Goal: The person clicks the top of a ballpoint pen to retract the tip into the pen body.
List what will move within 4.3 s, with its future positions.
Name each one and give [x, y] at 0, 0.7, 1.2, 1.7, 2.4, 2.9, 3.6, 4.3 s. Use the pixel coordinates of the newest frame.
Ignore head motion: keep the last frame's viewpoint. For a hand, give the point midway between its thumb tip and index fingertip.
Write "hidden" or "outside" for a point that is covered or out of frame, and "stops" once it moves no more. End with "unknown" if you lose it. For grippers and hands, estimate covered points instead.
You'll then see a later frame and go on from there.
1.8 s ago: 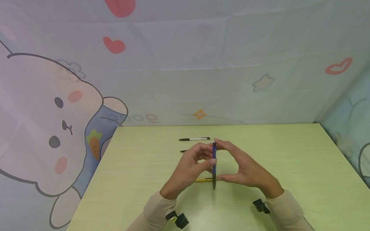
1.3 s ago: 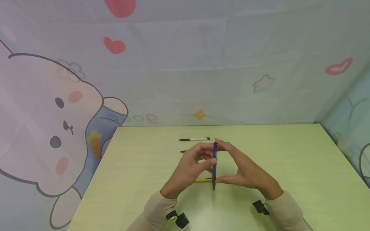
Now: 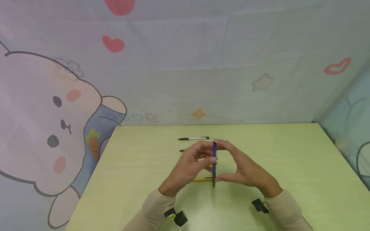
blue ballpoint pen: [214, 164] [214, 165] [213, 165] [211, 161] [203, 156] [200, 149] [197, 142] [199, 138]
left hand: [213, 151] [213, 152] [213, 152] [211, 149] [203, 145] [200, 140] [199, 135] [200, 136]
right hand: [213, 157] [212, 157] [212, 158] [215, 155] [220, 156] [224, 158] [231, 161] [236, 163]

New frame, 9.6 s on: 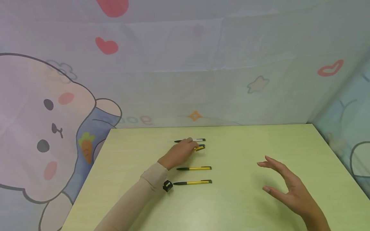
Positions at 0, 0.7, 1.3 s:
right hand: [259, 170] [256, 166] [249, 162]

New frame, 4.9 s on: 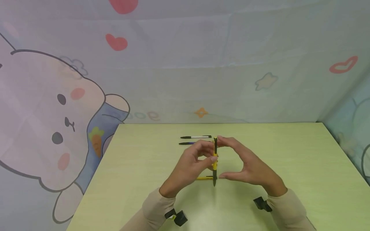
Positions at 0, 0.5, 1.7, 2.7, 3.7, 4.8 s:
right hand: [216, 155] [215, 155] [216, 155] [216, 155] [217, 155] [227, 159]

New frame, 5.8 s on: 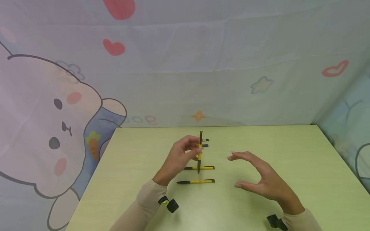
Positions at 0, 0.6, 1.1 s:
yellow ballpoint pen: [200, 152] [196, 148] [193, 145]
left hand: [199, 144] [196, 139] [194, 138]
right hand: [231, 166] [235, 167] [239, 168]

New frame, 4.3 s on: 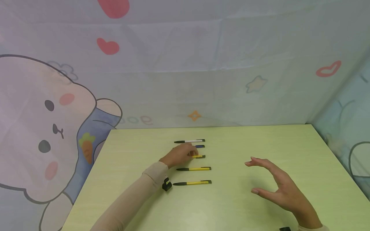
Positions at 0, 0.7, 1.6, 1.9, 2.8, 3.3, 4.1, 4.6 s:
yellow ballpoint pen: [193, 157] [202, 156] stops
yellow ballpoint pen: [194, 169] [194, 169] [194, 169] [196, 168] [197, 168] [198, 170] [197, 165] [199, 162]
left hand: [194, 154] [195, 153] [197, 160] [196, 162] [196, 166] [197, 167] [196, 161] [198, 159]

